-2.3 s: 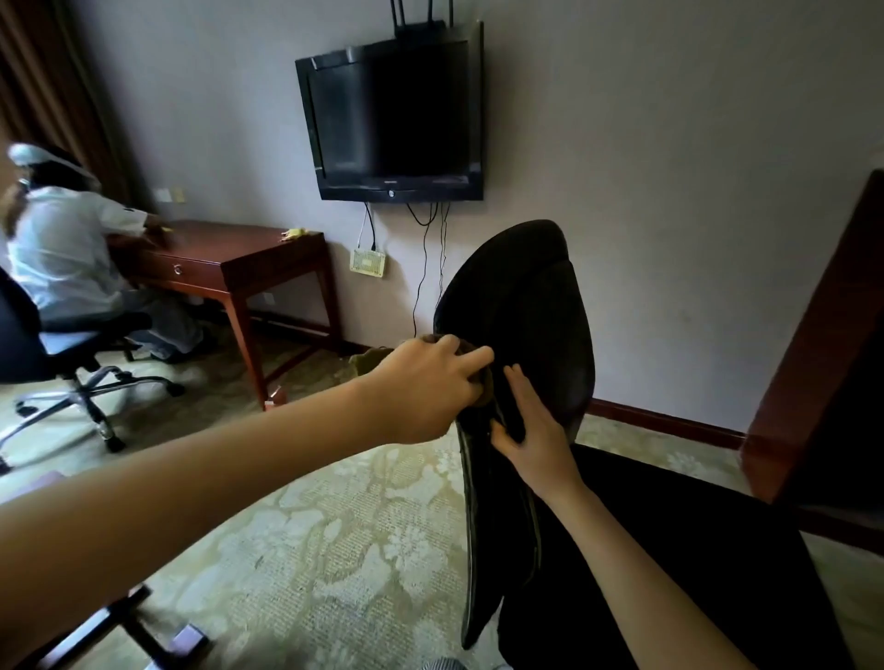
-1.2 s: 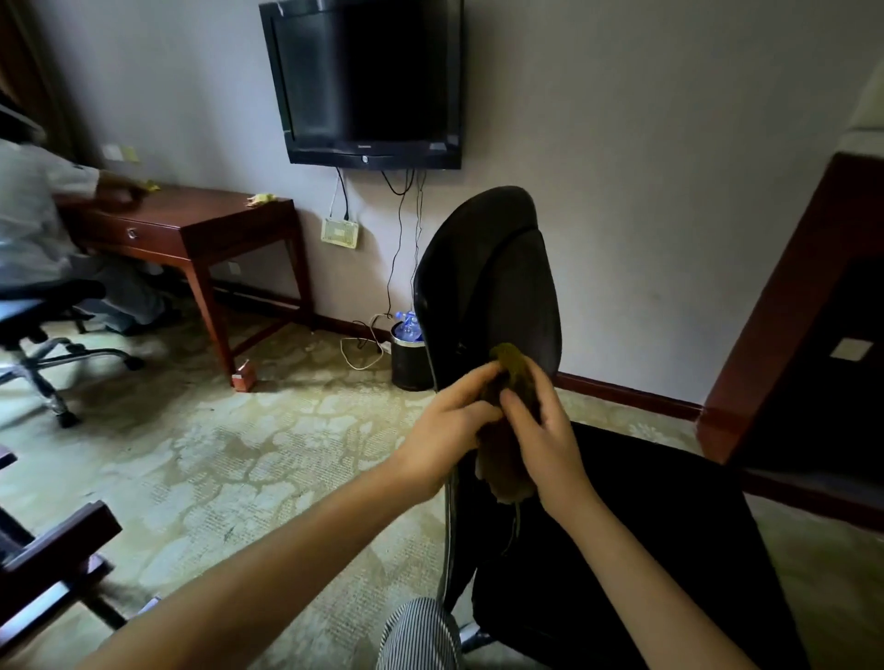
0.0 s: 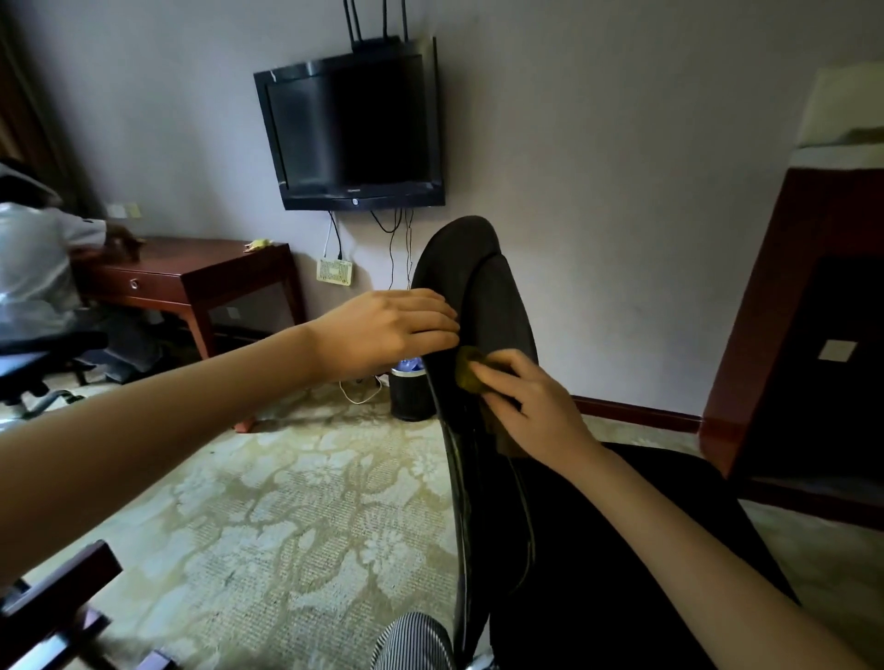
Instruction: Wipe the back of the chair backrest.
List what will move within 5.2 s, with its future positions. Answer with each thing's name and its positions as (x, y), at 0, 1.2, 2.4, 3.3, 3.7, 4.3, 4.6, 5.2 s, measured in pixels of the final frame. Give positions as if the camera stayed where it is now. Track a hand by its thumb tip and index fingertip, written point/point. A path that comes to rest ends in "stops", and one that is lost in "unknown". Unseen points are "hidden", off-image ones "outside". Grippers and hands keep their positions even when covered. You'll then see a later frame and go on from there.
olive green cleaning cloth: (483, 394) (513, 454) (526, 479) (576, 542) (559, 548) (560, 577) (551, 539) (569, 572)
left hand: (427, 336)/(449, 334) (456, 363)/(467, 366) (430, 405)/(482, 393) (436, 416)/(493, 408) (440, 414)/(491, 406) stops
right hand: (482, 387)/(466, 364) (497, 427)/(494, 415) (518, 463)/(508, 435) (563, 513)/(552, 487) (548, 531)/(537, 511) (553, 556)/(541, 539) (546, 515)/(538, 490) (567, 545)/(558, 517)

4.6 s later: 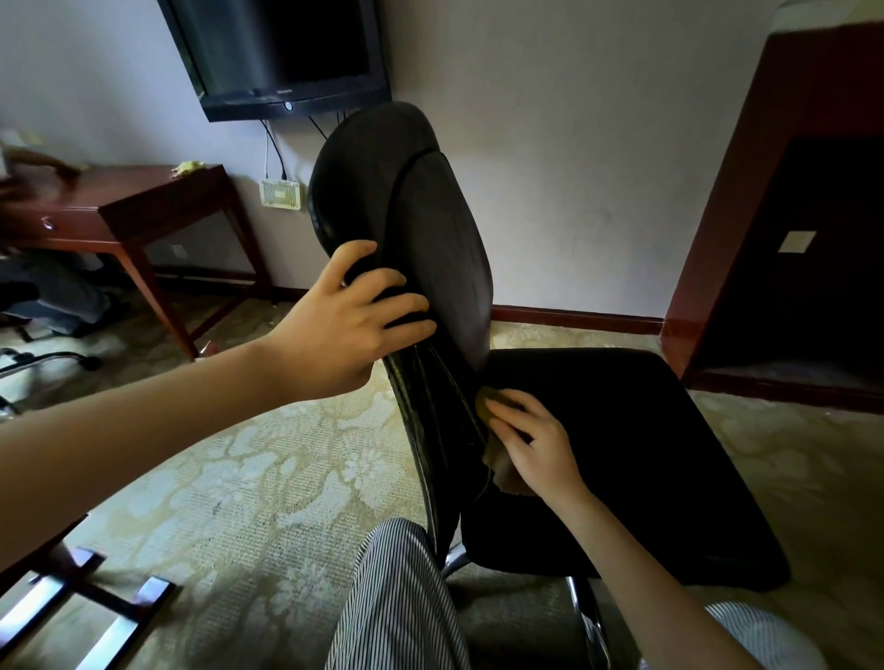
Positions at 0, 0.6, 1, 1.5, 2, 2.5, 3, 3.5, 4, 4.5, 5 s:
olive green cleaning cloth: (499, 442) (519, 470) (501, 484) (516, 477) (501, 463) (514, 500) (500, 500) (479, 428) (492, 468) (429, 373) (441, 379)
black swivel office chair: (461, 359) (462, 358) (462, 361) (462, 373) (462, 373) (455, 373) (456, 370) (459, 374) (458, 375) stops
left hand: (373, 322)/(419, 311) (368, 323)/(418, 311) (369, 324)/(416, 310) (388, 373)/(455, 346) (441, 441)/(385, 399) (447, 448)/(399, 397) (446, 447)/(395, 395) (448, 450)/(399, 397) (446, 451)/(399, 396) (440, 448)/(411, 402) (437, 446)/(408, 401)
right hand: (494, 420)/(486, 397) (517, 445)/(508, 421) (501, 457)/(495, 434) (509, 450)/(499, 427) (505, 464)/(498, 441) (520, 513)/(508, 484) (503, 476)/(499, 450) (478, 424)/(475, 401) (502, 498)/(491, 465) (426, 365)/(424, 331) (453, 389)/(440, 366)

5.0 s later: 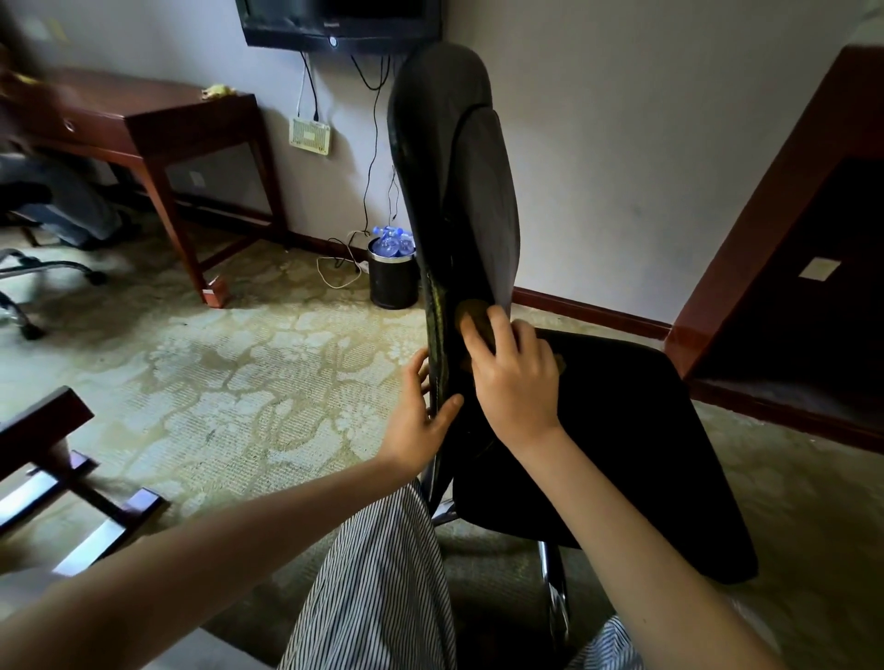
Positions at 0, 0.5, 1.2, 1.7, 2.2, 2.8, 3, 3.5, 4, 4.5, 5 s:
olive green cleaning cloth: (474, 329) (480, 369) (482, 408) (480, 397) (484, 403) (475, 456) (480, 438) (498, 462) (498, 435) (502, 465) (494, 460)
black swivel office chair: (483, 329) (484, 339) (483, 345) stops
left hand: (456, 395)/(437, 347) (457, 401)/(428, 344) (455, 410)/(427, 345) (451, 416)/(429, 348) (449, 430)/(431, 350) stops
right hand: (484, 340)/(474, 316) (498, 385)/(477, 361) (494, 423)/(476, 399) (488, 410)/(472, 388) (499, 425)/(486, 393) (487, 514)/(468, 463) (489, 465)/(483, 431) (505, 506)/(498, 459) (501, 441)/(504, 412) (506, 474)/(507, 442) (497, 471)/(496, 436)

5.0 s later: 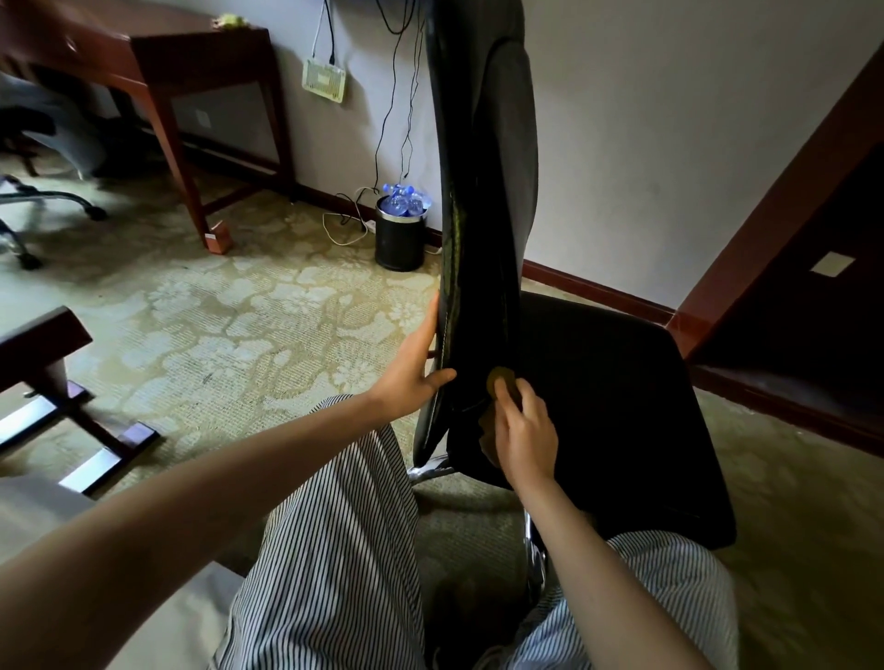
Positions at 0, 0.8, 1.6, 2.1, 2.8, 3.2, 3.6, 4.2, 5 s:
olive green cleaning cloth: (493, 409) (458, 401) (477, 419) (463, 432) (488, 439) (488, 424) (529, 431) (493, 410) (497, 407)
left hand: (451, 368)/(438, 287) (440, 404)/(434, 321) (438, 399)/(429, 317) (438, 424)/(421, 414) (450, 402)/(470, 420) (449, 406)/(449, 409) (489, 386)/(493, 386) (448, 394)/(450, 399) (454, 396)/(444, 401)
right hand: (495, 420)/(498, 386) (456, 437)/(459, 399) (469, 445)/(480, 410) (460, 439)/(469, 405) (469, 364)/(514, 307) (487, 360)/(511, 310) (485, 360)/(505, 309) (487, 361)/(507, 312) (470, 344)/(507, 272)

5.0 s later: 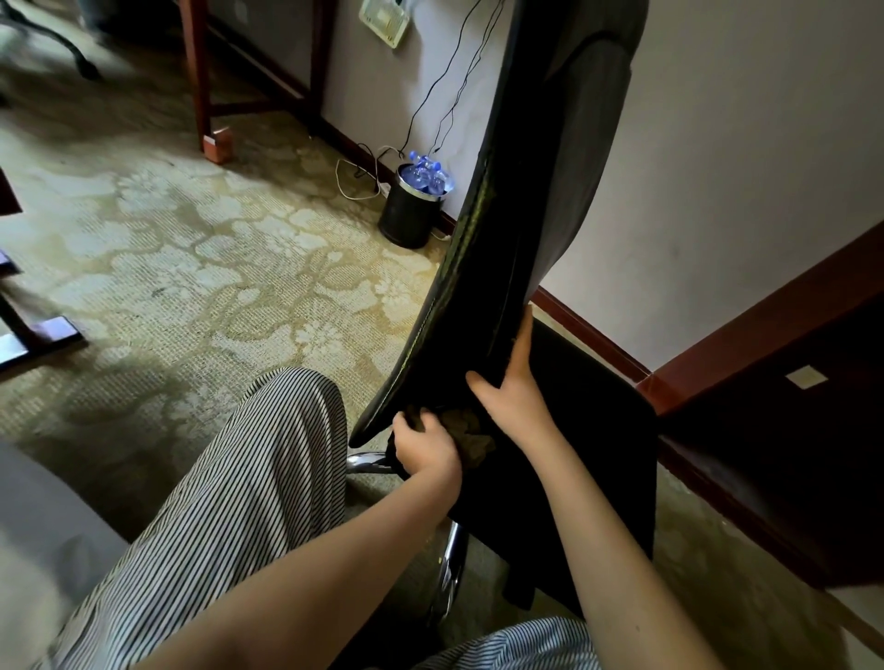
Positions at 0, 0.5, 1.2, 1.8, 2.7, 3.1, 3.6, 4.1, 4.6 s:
olive green cleaning cloth: (463, 437) (534, 488) (394, 430) (394, 401) (452, 351) (413, 376) (452, 353) (462, 141) (460, 165)
left hand: (421, 410)/(407, 411) (515, 414)/(509, 398) (435, 432)/(449, 405) (452, 405)/(470, 379) (502, 331)/(514, 305) (455, 404)/(489, 375) (514, 318)/(536, 297) (481, 75)/(530, 30) (480, 118)/(531, 71)
right hand: (458, 366)/(525, 300) (478, 370)/(527, 299) (474, 370)/(521, 307) (474, 369)/(522, 307) (488, 387)/(519, 314) (504, 392)/(518, 314) (519, 326)/(550, 257) (475, 254)/(553, 121) (503, 256)/(554, 155)

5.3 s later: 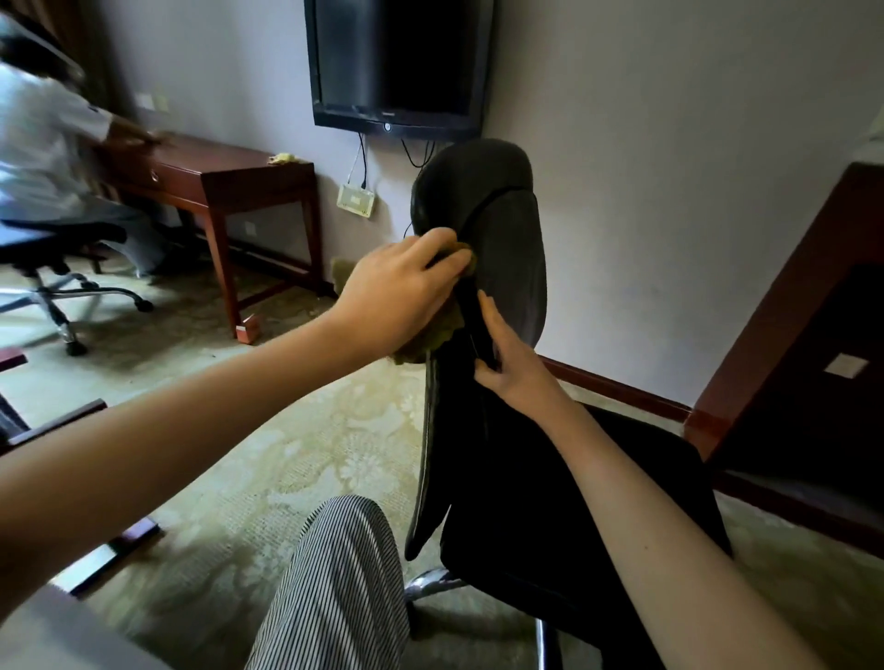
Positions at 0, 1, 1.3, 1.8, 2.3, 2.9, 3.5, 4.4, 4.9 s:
olive green cleaning cloth: (425, 315) (416, 285) (415, 416) (493, 442) (500, 470) (495, 468) (476, 476) (440, 542) (445, 534)
black swivel office chair: (495, 398) (497, 403) (498, 413) (531, 426) (538, 444) (532, 443) (518, 432) stops
left hand: (453, 277)/(459, 258) (419, 238)/(435, 211) (437, 395)/(465, 375) (496, 420)/(531, 410) (518, 440)/(549, 419) (512, 434)/(534, 411) (487, 442)/(509, 420) (456, 515)/(483, 502) (459, 506)/(484, 494)
right hand: (465, 365)/(477, 289) (474, 367)/(480, 297) (486, 380)/(495, 309) (539, 418)/(551, 355) (514, 482)/(557, 384) (516, 474)/(550, 382) (508, 455)/(539, 377) (500, 472)/(537, 398) (496, 470)/(530, 404)

